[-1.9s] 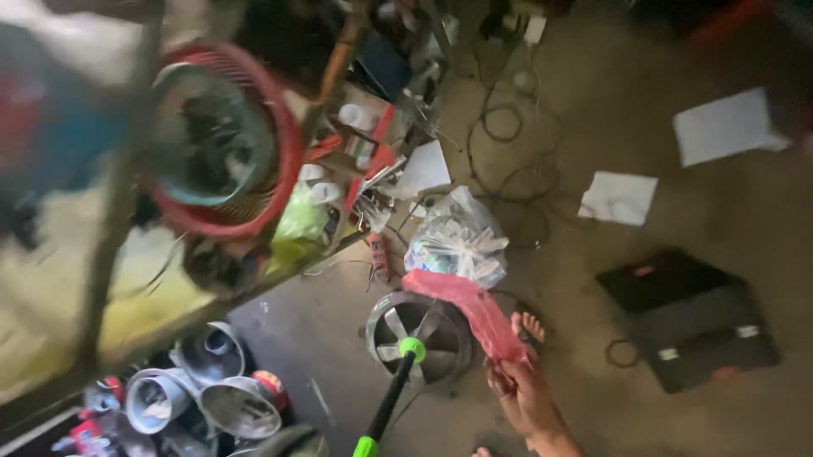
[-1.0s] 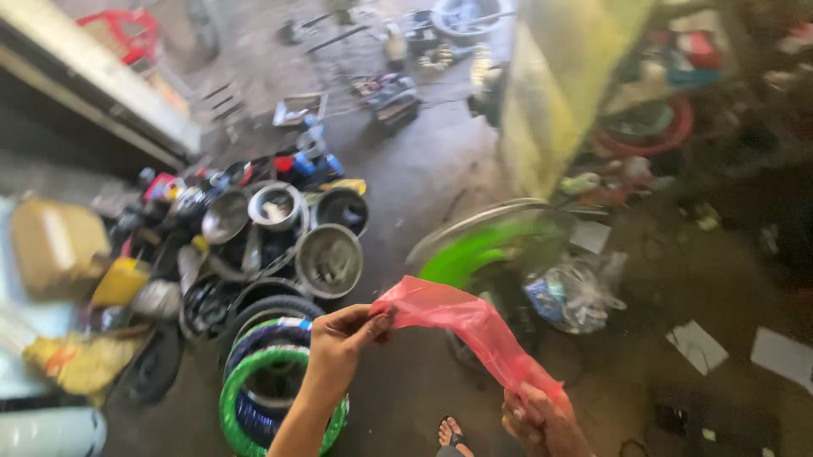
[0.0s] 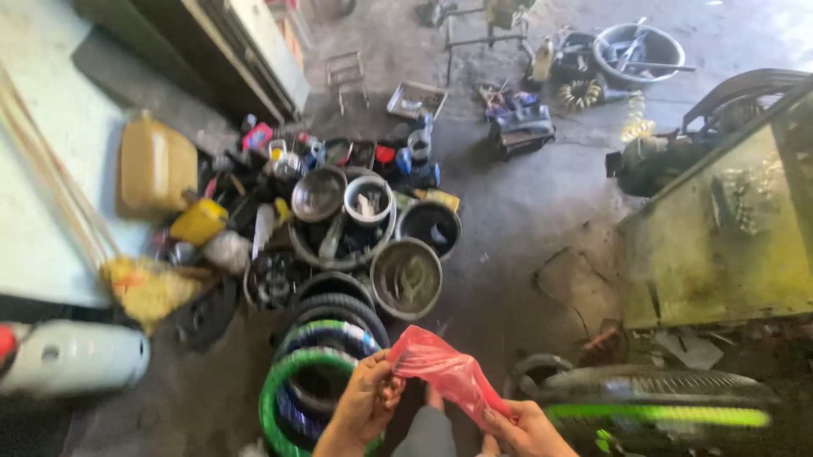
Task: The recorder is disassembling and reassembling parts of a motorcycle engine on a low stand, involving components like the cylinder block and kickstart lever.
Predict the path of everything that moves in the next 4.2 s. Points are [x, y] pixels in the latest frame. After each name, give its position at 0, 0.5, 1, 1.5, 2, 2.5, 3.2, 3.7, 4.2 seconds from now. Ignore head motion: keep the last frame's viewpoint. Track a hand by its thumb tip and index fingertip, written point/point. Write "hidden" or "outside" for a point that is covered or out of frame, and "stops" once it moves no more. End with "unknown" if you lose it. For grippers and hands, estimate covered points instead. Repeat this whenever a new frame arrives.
pink plastic bag: [447, 369] [446, 264] [496, 162] [525, 111] [516, 77] [532, 48] [560, 25] [565, 23] [561, 6]
left hand: [394, 368]/[400, 365] [425, 215]/[430, 195] [490, 117]/[493, 117] [501, 75]/[504, 79] [484, 67]/[485, 70] [514, 45]/[512, 47] [532, 17]/[530, 10] outside outside
right hand: [488, 419]/[477, 421] [491, 300]/[478, 322] [537, 192]/[523, 184] [569, 133]/[561, 123] [558, 71]/[561, 66] [574, 37]/[578, 32] [594, 37]/[594, 41] [596, 44]/[604, 59] [572, 7]/[561, 4]

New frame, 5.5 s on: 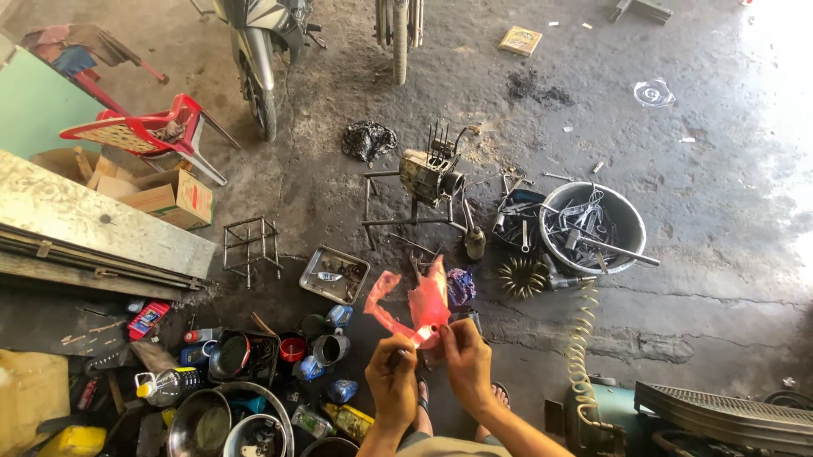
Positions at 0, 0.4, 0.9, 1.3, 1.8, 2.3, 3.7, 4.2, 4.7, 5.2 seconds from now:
pink plastic bag: [426, 305] [416, 311] [421, 333] [419, 334] [457, 341] [452, 313] [638, 266] stops
chrome gear shift lever: hidden hidden hidden hidden [444, 361] [432, 361] [454, 344] [447, 329] [409, 271] [430, 240]
left hand: [415, 354]/[411, 352] [452, 383]/[443, 376] [392, 342]/[396, 342] [368, 339]/[379, 348] [412, 357]/[422, 362] [394, 365]/[405, 365] [368, 333]/[386, 337] [365, 323]/[384, 326] [362, 262]/[372, 269] [418, 253]/[421, 246]
right hand: [443, 327]/[443, 333] [434, 335]/[431, 344] [439, 352]/[449, 353] [435, 350]/[437, 354] [465, 315]/[469, 310] [483, 317]/[485, 302] [471, 359]/[467, 361] [462, 344]/[459, 342] [423, 292]/[420, 295] [432, 253]/[430, 252]

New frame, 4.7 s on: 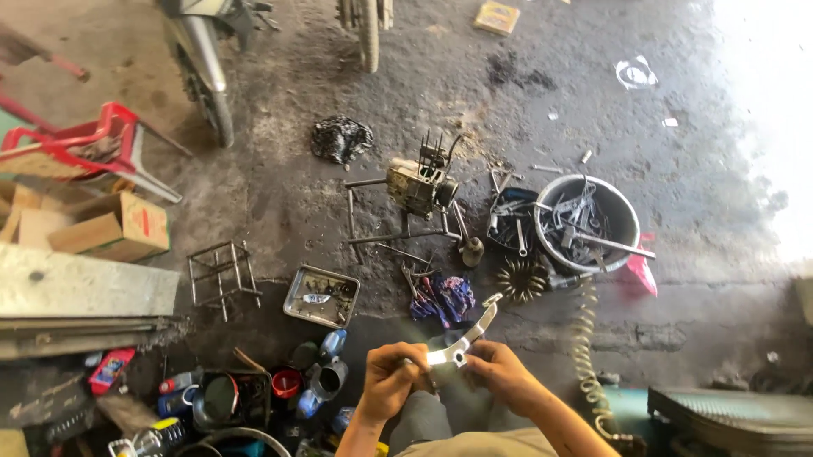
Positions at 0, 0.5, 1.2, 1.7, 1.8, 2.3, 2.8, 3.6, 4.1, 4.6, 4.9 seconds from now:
chrome gear shift lever: [457, 349] [474, 307] [479, 235] [453, 216] [455, 213] [470, 208] [461, 213] [446, 227] [453, 218] [457, 223] [452, 227]
left hand: [416, 368]/[426, 370] [480, 346]/[482, 336] [469, 206]/[473, 210] [459, 189]/[461, 194] [464, 192]/[467, 197] [477, 192]/[479, 197] [467, 210]/[470, 209] [433, 232]/[434, 237] [436, 219]/[442, 223] [442, 222]/[448, 224] [437, 228]/[445, 235]
right hand: [466, 359]/[460, 359] [469, 309]/[464, 305] [474, 260]/[467, 259] [450, 235]/[445, 233] [453, 230]/[448, 229] [452, 231]/[454, 228] [447, 231]/[445, 218] stops

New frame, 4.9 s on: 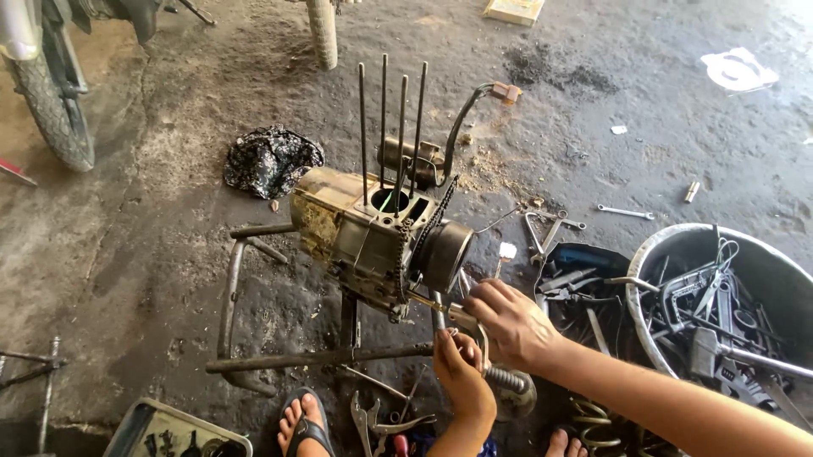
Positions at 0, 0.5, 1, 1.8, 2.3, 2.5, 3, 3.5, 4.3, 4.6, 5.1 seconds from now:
chrome gear shift lever: [479, 330] [469, 320] [471, 322] [467, 317] [468, 312] [469, 313] [484, 295] [506, 295] [488, 306] [487, 300] [483, 296]
left hand: [443, 328]/[462, 345] [426, 318]/[438, 319] [425, 317]/[439, 312] [306, 177]/[318, 165] [369, 139]/[381, 147] [374, 141]/[382, 149] [382, 135]/[387, 141] stops
right hand: [475, 326]/[463, 303] [473, 326]/[460, 297] [465, 323]/[466, 297] [478, 316]/[469, 290] [464, 307]/[470, 287] [461, 310]/[467, 283] [534, 249]/[542, 249] [531, 240]/[519, 241] [536, 248]/[514, 243] [519, 241]/[510, 251] [543, 262]/[509, 258]

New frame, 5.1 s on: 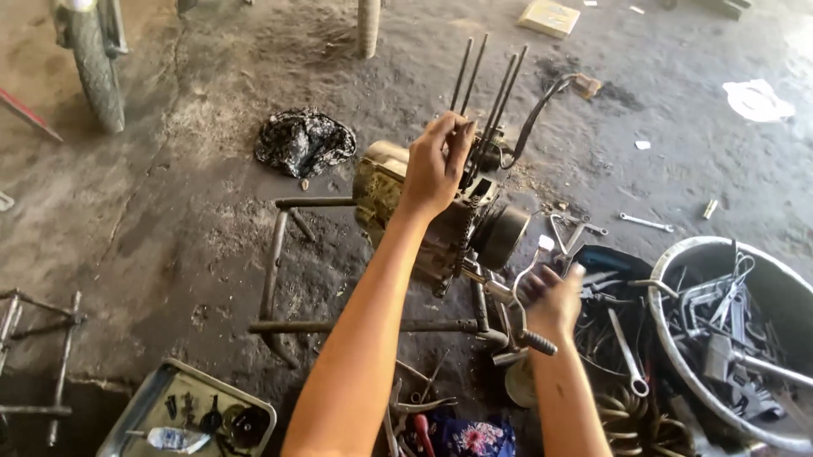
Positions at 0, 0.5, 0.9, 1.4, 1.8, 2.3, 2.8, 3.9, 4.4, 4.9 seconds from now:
chrome gear shift lever: [516, 296] [525, 295] [519, 290] [525, 295] [513, 294] [504, 296] [493, 292] [486, 294] stops
left hand: [469, 127]/[468, 134] [475, 128]/[472, 134] [472, 126]/[471, 134] [475, 127]/[474, 138] [474, 130]/[471, 136] [473, 137]/[470, 144] [474, 315]/[477, 306] [468, 279]/[476, 266] stops
right hand: [580, 266]/[543, 262] [565, 254]/[542, 253] [545, 258]/[528, 266] [524, 263]/[514, 272] [523, 261]/[510, 274] [523, 264]/[508, 276] [473, 301]/[463, 302] [491, 284]/[484, 280] [485, 283]/[478, 280] [486, 278]/[477, 278]

